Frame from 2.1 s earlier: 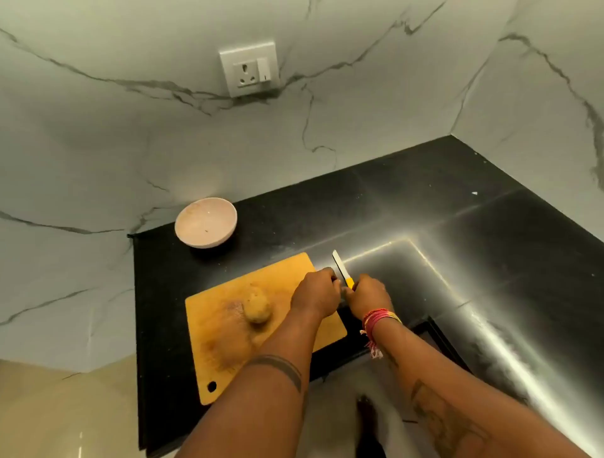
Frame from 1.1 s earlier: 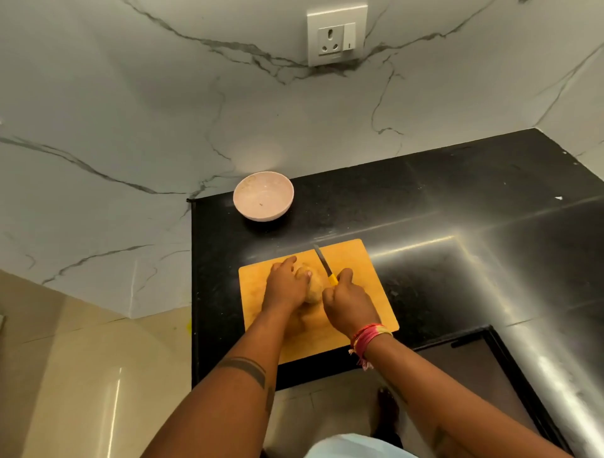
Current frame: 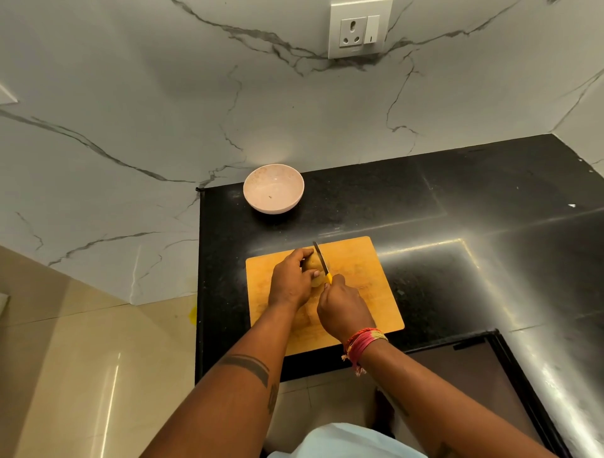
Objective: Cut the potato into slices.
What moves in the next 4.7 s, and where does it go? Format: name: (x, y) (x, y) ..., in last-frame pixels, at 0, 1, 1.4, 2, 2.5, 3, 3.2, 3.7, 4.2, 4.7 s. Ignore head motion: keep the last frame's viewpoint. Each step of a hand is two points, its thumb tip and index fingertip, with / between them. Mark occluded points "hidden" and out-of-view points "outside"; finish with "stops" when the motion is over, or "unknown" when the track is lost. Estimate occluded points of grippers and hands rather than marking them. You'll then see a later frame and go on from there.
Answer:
yellow-handled knife: (326, 269) (317, 273) (317, 274) (320, 280) (320, 284) (321, 285) (321, 289) (324, 294) (331, 305) (332, 292)
potato: (314, 269) (309, 269) (311, 268) (311, 271) (311, 272) (312, 271) (314, 272) (313, 271) (314, 266) (298, 265)
left hand: (316, 272)/(310, 250) (309, 271)/(307, 255) (310, 275)/(310, 258) (309, 278)/(312, 261) (310, 278)/(311, 262) (311, 278)/(312, 262) (310, 279)/(310, 262) (310, 275)/(307, 260) (315, 265)/(306, 251) (302, 263)/(295, 250)
right hand: (326, 284)/(328, 286) (319, 290)/(319, 292) (318, 279)/(315, 300) (319, 287)/(319, 306) (320, 287)/(321, 303) (320, 287)/(322, 301) (320, 295)/(321, 311) (327, 308)/(326, 331) (335, 311)/(335, 334) (340, 300)/(339, 330)

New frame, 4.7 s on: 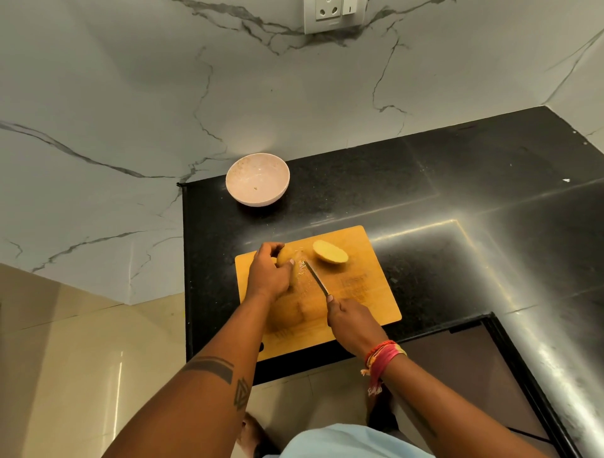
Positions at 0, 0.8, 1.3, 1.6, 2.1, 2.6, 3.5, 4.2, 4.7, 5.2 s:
yellow-handled knife: (322, 285) (306, 285) (300, 271) (313, 303) (312, 291) (297, 271) (315, 295) (294, 269) (311, 306) (301, 287)
potato: (286, 260) (291, 278) stops
left hand: (290, 257)/(282, 243) (290, 281)/(292, 258) (288, 280)/(292, 258) (291, 282)/(291, 258) (289, 281)/(290, 259) (287, 281)/(292, 261) (289, 280)/(289, 258) stops
right hand: (331, 294)/(331, 324) (310, 301)/(312, 299) (305, 294)/(309, 292) (323, 332)/(321, 329) (314, 306)/(316, 313) (296, 290)/(301, 292) (318, 310)/(320, 319) (295, 289)/(298, 292) (317, 327)/(319, 333) (304, 303)/(306, 310)

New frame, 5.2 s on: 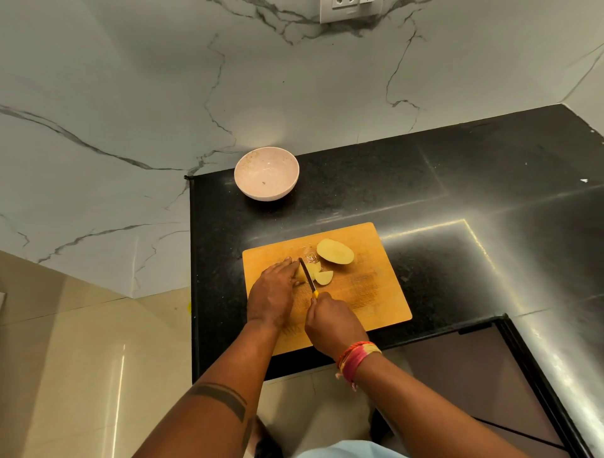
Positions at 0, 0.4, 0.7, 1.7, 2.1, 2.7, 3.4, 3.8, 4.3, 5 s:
yellow-handled knife: (311, 283) (299, 259) (311, 293) (304, 277) (304, 282) (318, 296) (293, 263) (306, 295) (319, 300) (295, 277)
right hand: (314, 299)/(315, 307) (302, 278)/(302, 282) (315, 312)/(317, 316) (307, 292)/(307, 298) (306, 298)/(306, 304) (320, 310)/(322, 322) (298, 284)/(300, 291) (311, 313)/(314, 319) (323, 314)/(328, 329) (297, 293)/(301, 300)

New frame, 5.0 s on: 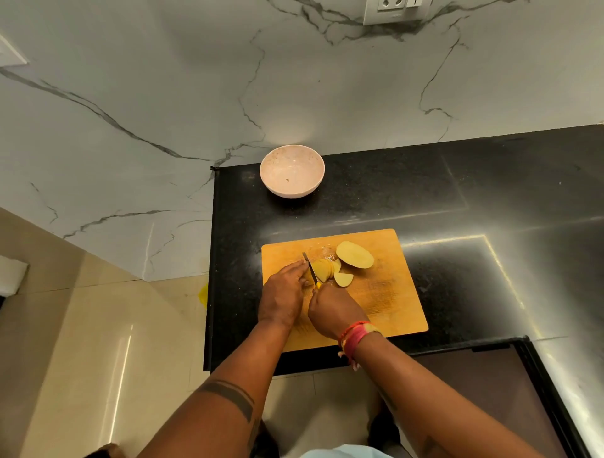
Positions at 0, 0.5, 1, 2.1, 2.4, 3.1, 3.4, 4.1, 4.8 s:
yellow-handled knife: (313, 276) (318, 294) (333, 304) (313, 290) (320, 303) (315, 289) (306, 280) (321, 307) (312, 288)
left hand: (302, 279)/(304, 258) (303, 278)/(304, 259) (304, 279)/(302, 259) (301, 280)/(300, 263) (302, 280)/(300, 263) (299, 281)/(298, 264) stops
right hand: (315, 292)/(317, 300) (322, 311)/(326, 318) (336, 320)/(339, 334) (315, 306)/(319, 312) (324, 321)/(328, 330) (318, 304)/(321, 313) (307, 300)/(310, 304) (328, 324)/(331, 335) (314, 303)/(317, 311)

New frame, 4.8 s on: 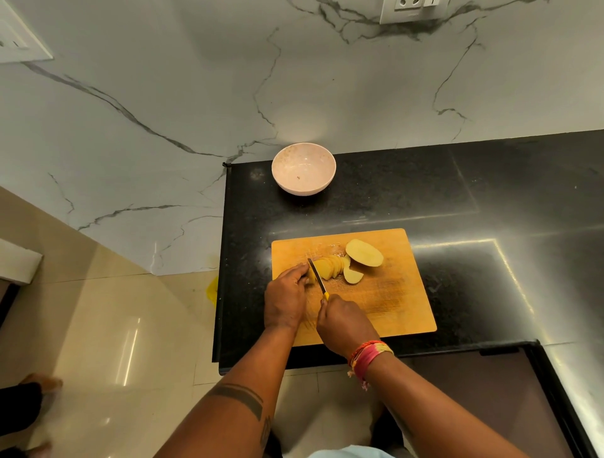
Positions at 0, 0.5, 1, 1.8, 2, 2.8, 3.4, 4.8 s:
yellow-handled knife: (321, 284) (320, 284) (334, 308) (307, 266) (312, 276) (329, 299) (313, 282) (330, 310)
potato: (313, 272) (313, 272) (313, 273) (312, 272) (313, 273) (311, 273) (309, 274) (305, 281)
right hand: (323, 299)/(326, 307) (320, 295)/(325, 300) (337, 326)/(339, 338) (312, 286)/(315, 293) (313, 295)/(318, 297) (332, 316)/(334, 330) (313, 298)/(317, 308) (332, 325)/(337, 345)

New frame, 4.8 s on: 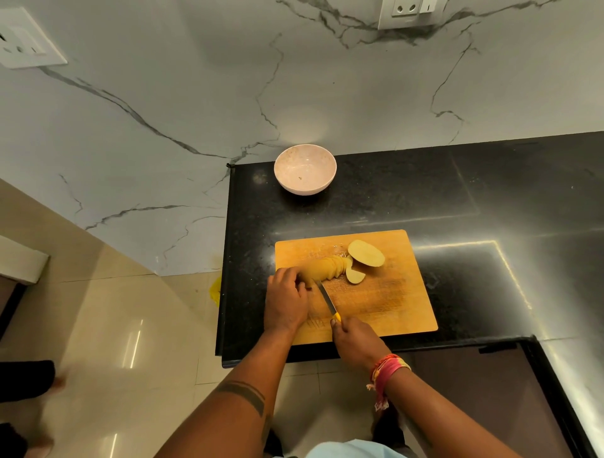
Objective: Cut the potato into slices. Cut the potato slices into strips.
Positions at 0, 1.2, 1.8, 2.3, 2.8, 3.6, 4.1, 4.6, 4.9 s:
yellow-handled knife: (330, 305) (310, 286) (318, 303) (308, 291) (312, 298) (303, 288) (308, 299) (333, 306) (330, 303)
potato: (306, 277) (304, 286) (306, 289) (305, 293) (305, 294) (305, 291) (306, 292) (308, 290) (311, 289)
left hand: (304, 280)/(303, 265) (304, 288)/(301, 276) (305, 288)/(301, 275) (300, 291)/(298, 278) (300, 292)/(300, 280) (298, 291)/(299, 284) (298, 292)/(299, 285) (322, 295)/(299, 277) (315, 292)/(309, 276)
right hand: (332, 319)/(337, 339) (324, 323)/(317, 282) (334, 350)/(329, 306) (322, 330)/(315, 289) (327, 345)/(322, 300) (317, 329)/(310, 289) (324, 346)/(318, 303) (345, 347)/(344, 306) (342, 341)/(339, 301)

